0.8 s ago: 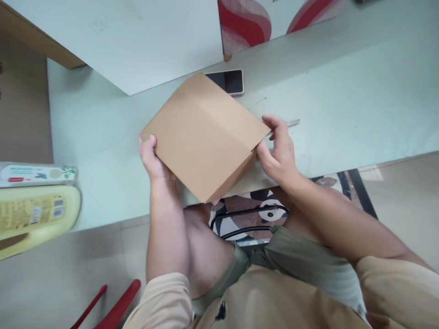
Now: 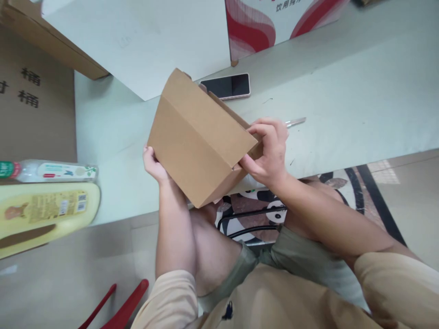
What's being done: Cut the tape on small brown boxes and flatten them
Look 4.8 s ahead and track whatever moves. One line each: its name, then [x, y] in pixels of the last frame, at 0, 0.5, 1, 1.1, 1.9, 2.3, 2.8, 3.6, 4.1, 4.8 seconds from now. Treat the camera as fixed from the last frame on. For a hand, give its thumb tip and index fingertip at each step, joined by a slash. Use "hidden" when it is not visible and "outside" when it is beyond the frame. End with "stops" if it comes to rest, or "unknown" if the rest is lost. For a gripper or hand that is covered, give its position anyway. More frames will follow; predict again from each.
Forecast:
small brown cardboard box: [202, 139] [180, 130] [141, 175] [131, 181] [161, 180] [167, 159] [156, 125] [150, 115] [145, 112] [190, 111]
white utility knife: [292, 123] [292, 123] [292, 123] [292, 123] [292, 123] [292, 123] [292, 123] [275, 129] [292, 134] [291, 138]
left hand: [153, 145]/[155, 154] [129, 150]/[154, 154] [97, 165]/[127, 153] [100, 172]/[137, 167] [148, 158]/[153, 148] [136, 156]/[139, 145] unknown
right hand: [233, 153]/[241, 136] [255, 136]/[268, 102] [235, 161]/[237, 138] [234, 161]/[236, 138] [240, 170]/[231, 143] [239, 162]/[238, 129] [230, 173]/[223, 126] [261, 140]/[267, 127] [263, 129]/[273, 128] [295, 116]/[268, 130]

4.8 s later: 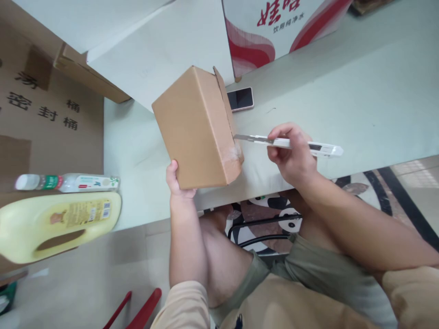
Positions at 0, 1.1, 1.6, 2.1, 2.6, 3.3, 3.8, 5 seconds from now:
small brown cardboard box: [198, 128] [199, 126] [207, 126] [227, 120] stops
white utility knife: [295, 145] [286, 157] [290, 155] [293, 174] [289, 188] [284, 180] [302, 182] [329, 192]
left hand: [169, 159]/[185, 152] [173, 157]/[186, 146] [182, 153]/[197, 148] [240, 186]/[224, 163] [240, 182]/[223, 168] [237, 185]/[221, 170] [235, 183]/[218, 169] [231, 184]/[217, 170]
right hand: [293, 128]/[270, 139] [262, 146]/[256, 149] [269, 143]/[262, 145] [265, 162]/[260, 160] [266, 174]/[260, 176] [257, 169]/[254, 170] [270, 173]/[263, 176] [303, 181]/[290, 184]

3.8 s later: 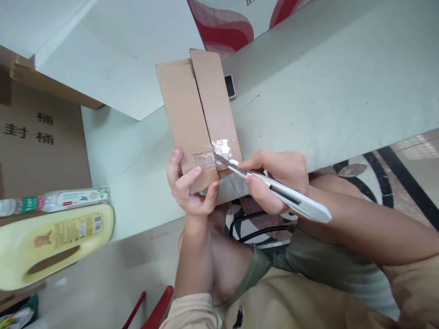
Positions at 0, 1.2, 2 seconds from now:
white utility knife: [278, 190] [296, 205] [247, 148]
right hand: [250, 176]/[242, 180] [280, 188]/[267, 191] [245, 152]/[239, 134]

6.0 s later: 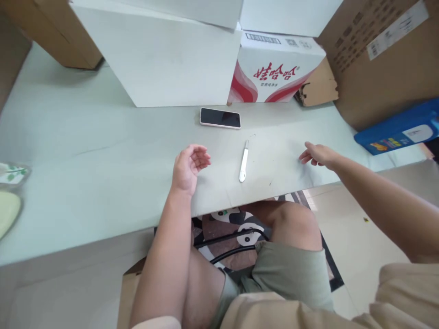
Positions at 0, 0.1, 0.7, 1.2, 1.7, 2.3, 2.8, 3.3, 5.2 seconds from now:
small brown cardboard box: [58, 32] [58, 32] [58, 32] [30, 4] [168, 163] [213, 149] [214, 169] [216, 179] [230, 154]
left hand: [193, 144]/[203, 151] [183, 145]/[195, 151] [128, 164]/[152, 166] [129, 156]/[150, 165] [49, 213]/[64, 178] [144, 141]/[157, 127] [139, 171]/[154, 168] [173, 167]/[164, 155] [187, 166]/[176, 157]
right hand: [302, 144]/[301, 161] [299, 142]/[296, 158] [98, 98]/[97, 99] [19, 37]/[34, 39] [230, 174]/[235, 185] [260, 157]/[260, 142] [253, 166]/[250, 155] [263, 183]/[246, 182] [250, 174]/[235, 156]

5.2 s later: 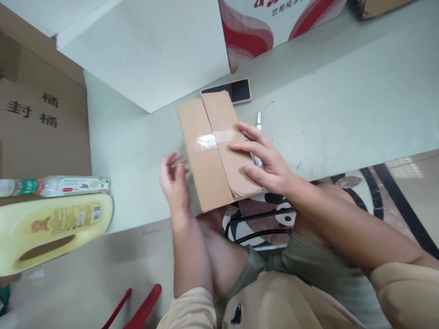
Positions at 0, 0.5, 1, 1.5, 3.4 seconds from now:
small brown cardboard box: [218, 148] [201, 156] [204, 160] [210, 166] [196, 148]
white utility knife: [259, 128] [258, 138] [271, 147] [285, 188] [268, 140]
left hand: [181, 169]/[175, 159] [185, 189]/[193, 169] [193, 193]/[204, 171] [207, 200]/[214, 173] [146, 181]/[167, 167]
right hand: [241, 172]/[225, 149] [250, 152]/[251, 140] [269, 149]/[253, 144] [265, 200]/[254, 177] [261, 161]/[262, 144]

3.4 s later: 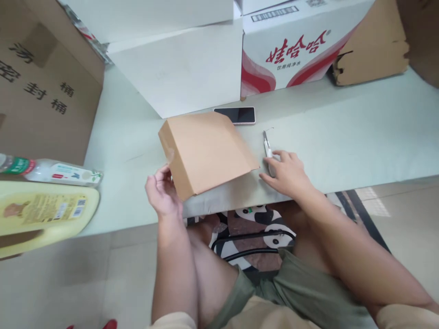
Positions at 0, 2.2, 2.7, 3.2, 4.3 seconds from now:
small brown cardboard box: [206, 153] [224, 194] [246, 212] [208, 156] [203, 142]
white utility knife: [269, 155] [264, 131] stops
right hand: [260, 174]/[262, 160] [265, 151]/[261, 145] [262, 155]/[268, 159] [275, 140]/[265, 136] [257, 151]/[250, 140]

